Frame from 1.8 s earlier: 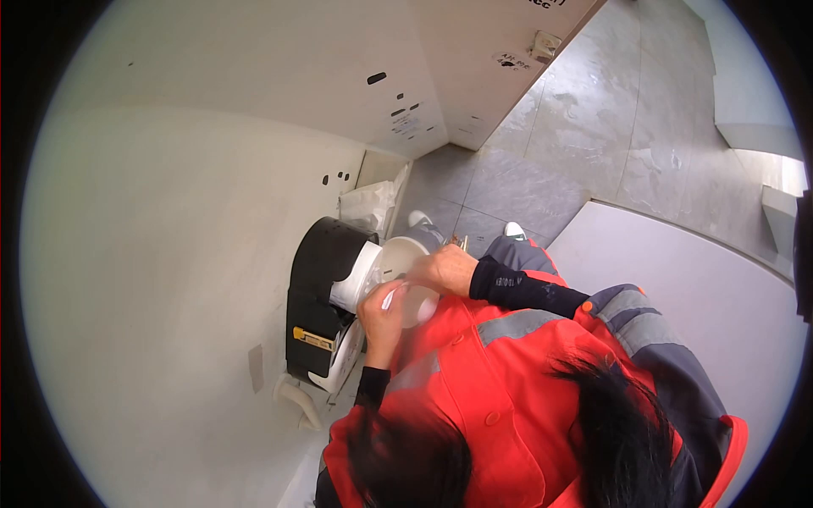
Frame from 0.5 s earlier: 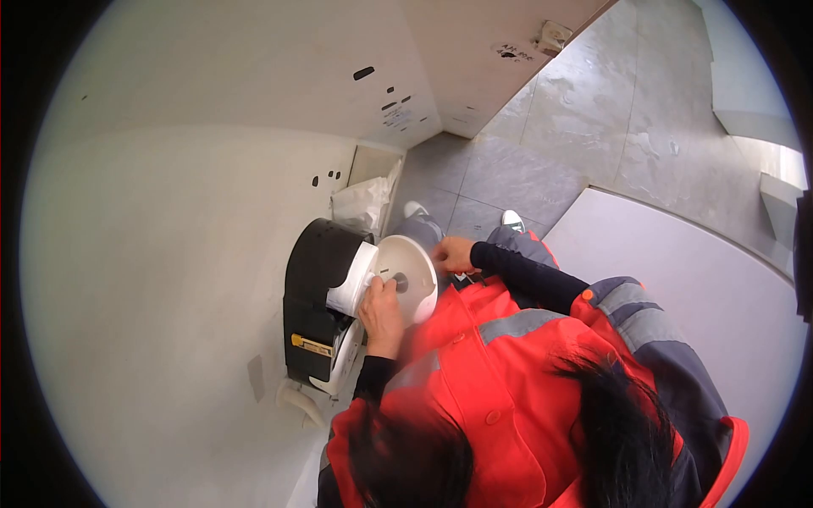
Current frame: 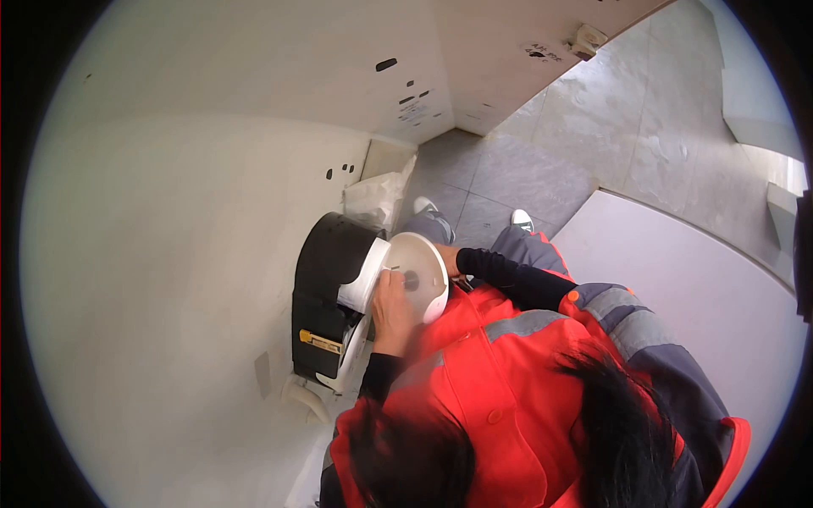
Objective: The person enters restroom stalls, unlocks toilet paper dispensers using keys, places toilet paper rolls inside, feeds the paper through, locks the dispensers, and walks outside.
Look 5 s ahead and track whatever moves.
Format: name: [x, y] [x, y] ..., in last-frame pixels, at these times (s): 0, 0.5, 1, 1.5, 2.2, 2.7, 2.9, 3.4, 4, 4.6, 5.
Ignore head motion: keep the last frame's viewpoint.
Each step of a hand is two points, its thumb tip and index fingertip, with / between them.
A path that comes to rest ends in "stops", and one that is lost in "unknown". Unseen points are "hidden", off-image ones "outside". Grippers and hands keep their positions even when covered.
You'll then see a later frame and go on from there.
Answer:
bunch of keys: [462, 283] hidden hidden hidden hidden [421, 293] [416, 292] [474, 307] [493, 424] [413, 458] [420, 462]
round white dispenser cover: [415, 277] [412, 273] [415, 278] [419, 275] [402, 278] [365, 283] stops
strip of toilet paper: [385, 274] [385, 287] [393, 285] [393, 281] [402, 284] stops
left hand: [401, 287]/[402, 277] [438, 317]/[429, 301] [385, 303]/[382, 299] [379, 277]/[381, 270] [428, 338]/[397, 328] [354, 319]/[303, 314] [349, 319]/[303, 314] [423, 363]/[397, 348] [465, 433]/[487, 422] [398, 461]/[410, 447] [396, 459]/[413, 451]
right hand: [425, 277]/[422, 270] [430, 273]/[429, 262] [423, 282]/[413, 267] [436, 272]/[436, 258] [407, 280]/[397, 269] [375, 299]/[387, 282] [366, 302]/[378, 280] [438, 281]/[426, 288] [478, 410]/[452, 401] [409, 459]/[387, 441] [416, 464]/[400, 453]

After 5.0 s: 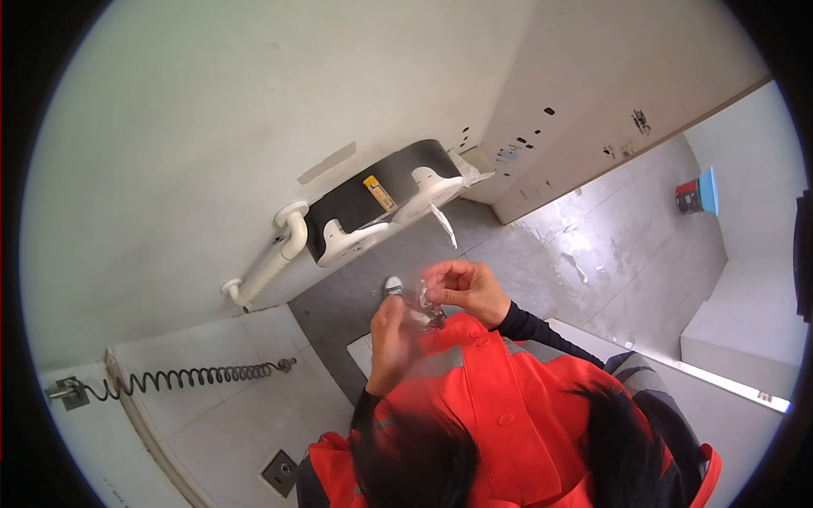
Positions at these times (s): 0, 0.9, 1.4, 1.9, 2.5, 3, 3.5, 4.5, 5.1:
bunch of keys: [424, 309] [417, 309] [401, 312] [406, 312] [396, 315] [383, 311] [365, 275] [337, 202] [394, 259]
round white dispenser cover: [354, 244] [354, 244] [354, 244] [354, 244] [354, 244] [354, 244] [354, 244] [340, 254] [361, 269]
left hand: [395, 300]/[414, 304] [406, 305]/[408, 311] [397, 308]/[393, 314] [407, 308]/[399, 313] [368, 297]/[383, 303] [359, 294]/[366, 297] [339, 286]/[344, 273] [335, 260]/[340, 250] [347, 285]/[355, 272]
right hand: [434, 295]/[426, 278] [426, 289]/[422, 282] [401, 286]/[397, 293] [398, 294]/[399, 296] [392, 325]/[395, 316] [377, 298]/[376, 299] [346, 267]/[344, 261] [326, 245]/[330, 243] [372, 290]/[374, 287]

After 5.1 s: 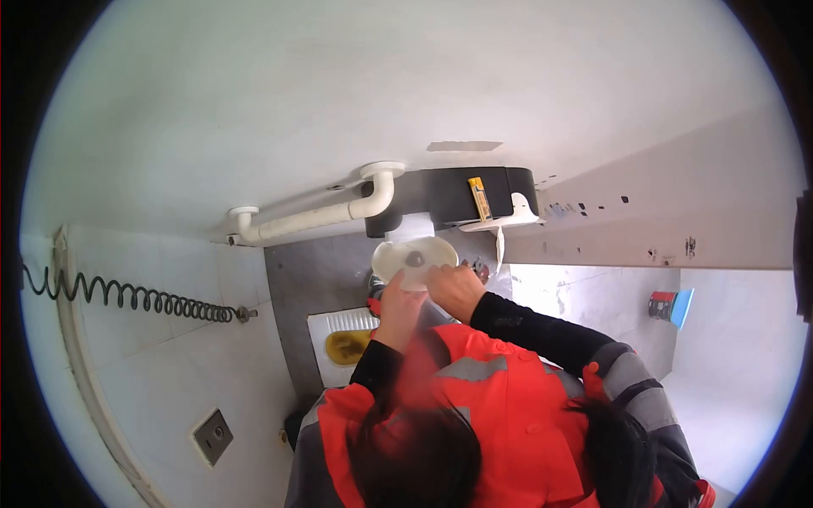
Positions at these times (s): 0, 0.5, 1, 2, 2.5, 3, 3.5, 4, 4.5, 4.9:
bunch of keys: [475, 271] [518, 324] [482, 307] [521, 328] [539, 337] [540, 381] [561, 369] [606, 404] [627, 403] [619, 408]
round white dispenser cover: [414, 260] [425, 269] [425, 269] [438, 230] [462, 239] hidden hidden hidden hidden hidden
white toilet roll remnant: [410, 229] [410, 229] [410, 260] [402, 269] [546, 301] [553, 357] [581, 354] [627, 367] [661, 336] [666, 343]
crumpled translucent wrapper: [538, 212] [538, 212] [538, 212] [538, 212] [538, 212] [531, 218] [602, 349] [634, 367] [669, 340] [674, 346]
left hand: [401, 272]/[412, 262] [420, 254]/[392, 235] [396, 253]/[401, 245] [415, 260]/[416, 248] [541, 287]/[538, 272] [528, 215]/[533, 218] [598, 355]/[601, 349] [630, 371]/[626, 368] [664, 337]/[665, 337] [672, 345]/[668, 346]
right hand: [438, 291]/[440, 288] [512, 314]/[517, 312] [474, 308]/[477, 303] [436, 255]/[423, 243] [554, 312]/[543, 315] [556, 367]/[549, 367] [581, 356]/[571, 349] [617, 404]/[612, 396] [634, 408]/[629, 405] [625, 417]/[620, 415]

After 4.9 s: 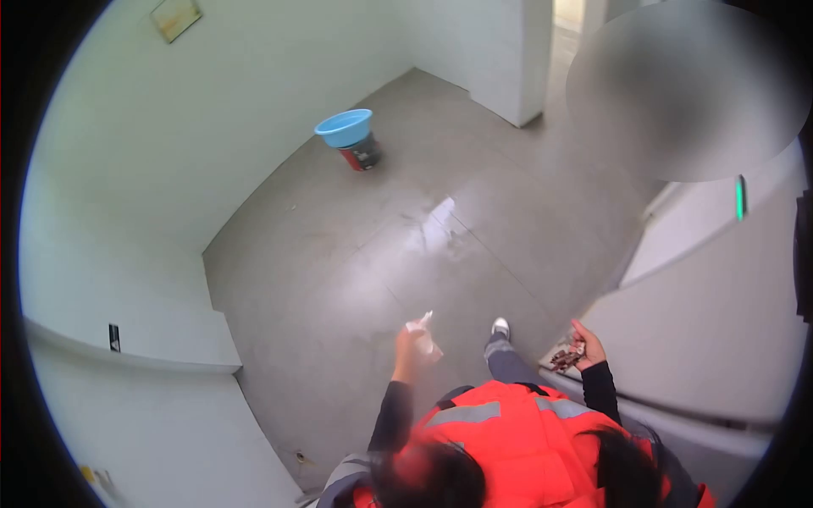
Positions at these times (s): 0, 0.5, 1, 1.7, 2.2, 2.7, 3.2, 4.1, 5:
bunch of keys: [567, 356] [574, 223] [593, 223] [622, 120] [639, 115] [672, 133] [686, 100] [672, 65] [574, 6]
white toilet roll remnant: [426, 343] [406, 326] [453, 137] hidden hidden hidden [652, 89] [638, 50] [554, 23]
left hand: [421, 328]/[425, 321] [402, 315]/[398, 322] [457, 132]/[454, 132] [510, 117]/[508, 117] [570, 84]/[571, 85] [635, 104]/[639, 106] [653, 89]/[652, 90] [638, 49]/[637, 50] [556, 23]/[554, 24]
right hand: [578, 325]/[575, 323] [581, 200]/[584, 208] [606, 214]/[604, 219] [623, 114]/[625, 116] [646, 113]/[647, 117] [678, 135]/[677, 134] [692, 101]/[689, 99] [678, 64]/[674, 63] [571, 3]/[570, 6]

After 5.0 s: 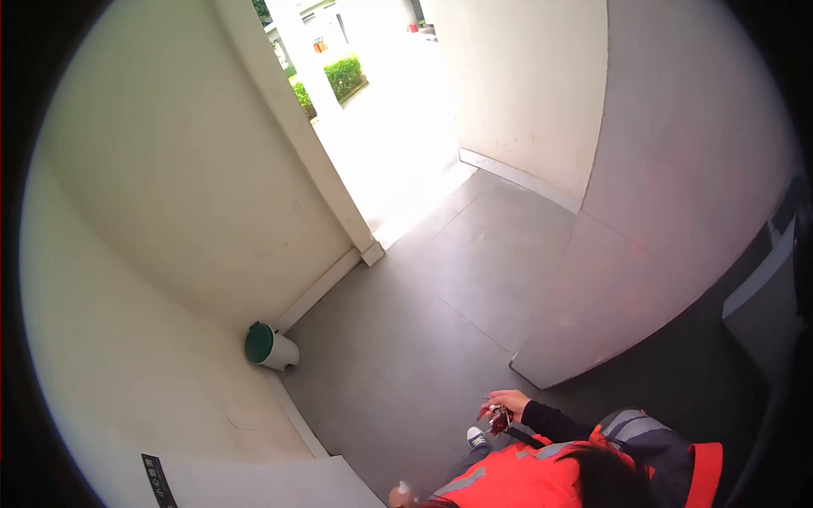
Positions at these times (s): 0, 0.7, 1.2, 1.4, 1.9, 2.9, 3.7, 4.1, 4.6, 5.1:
bunch of keys: [497, 418] [477, 219] [442, 152] [438, 125] [429, 89] [460, 68] [489, 47] hidden hidden hidden
white toilet roll remnant: [404, 489] [375, 294] [365, 211] [374, 160] [382, 136] [435, 67] [478, 49] [494, 44] [511, 40] [526, 37]
left hand: [412, 483]/[406, 486] [381, 296]/[377, 294] [371, 210]/[367, 215] [376, 160]/[374, 161] [385, 135]/[383, 137] [436, 68]/[436, 68] [463, 59]/[462, 60] [494, 44]/[494, 44] [502, 49]/[502, 49] [527, 37]/[527, 37]
right hand: [491, 402]/[488, 397] [479, 211]/[482, 211] [445, 145]/[443, 146] [443, 119]/[440, 121] [431, 85]/[427, 87] [466, 67]/[463, 66] [489, 46]/[489, 48] [505, 52]/[505, 54] [523, 41]/[523, 43] [536, 36]/[535, 37]

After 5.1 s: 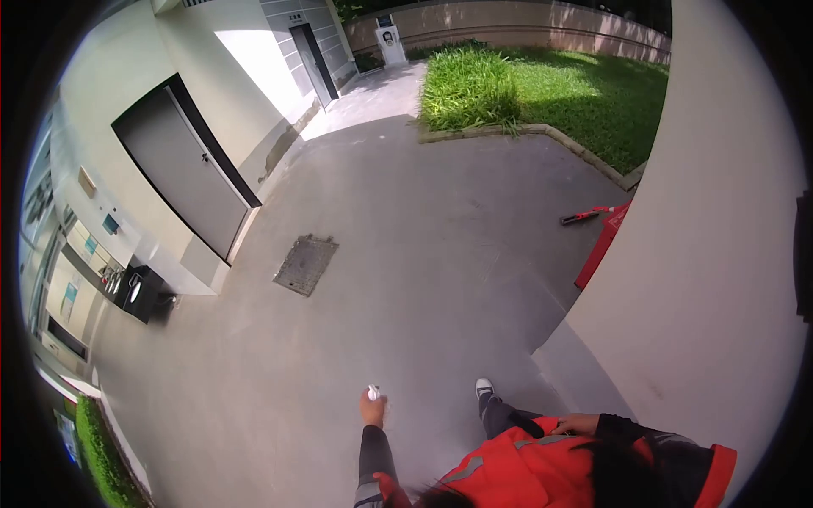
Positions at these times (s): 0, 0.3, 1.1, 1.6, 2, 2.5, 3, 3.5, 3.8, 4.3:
white toilet roll remnant: [373, 392] [364, 343] [328, 185] [330, 136] [332, 110] [334, 91] [322, 95] [314, 98] [322, 86] hidden
left hand: [384, 397]/[377, 388] [371, 345]/[366, 341] [333, 186]/[330, 186] [336, 167]/[333, 169] [333, 148]/[331, 149] [335, 92]/[334, 91] [324, 119]/[323, 120] [316, 98]/[315, 99] [322, 86]/[321, 86] [319, 100]/[319, 101]
right hand: [551, 434]/[547, 440] [489, 313]/[484, 314] [399, 166]/[399, 172] [379, 125]/[379, 129] [372, 111]/[372, 114] [360, 100]/[361, 102] [350, 86]/[350, 88] [341, 76]/[341, 78] [347, 76]/[347, 76] [336, 70]/[335, 71]

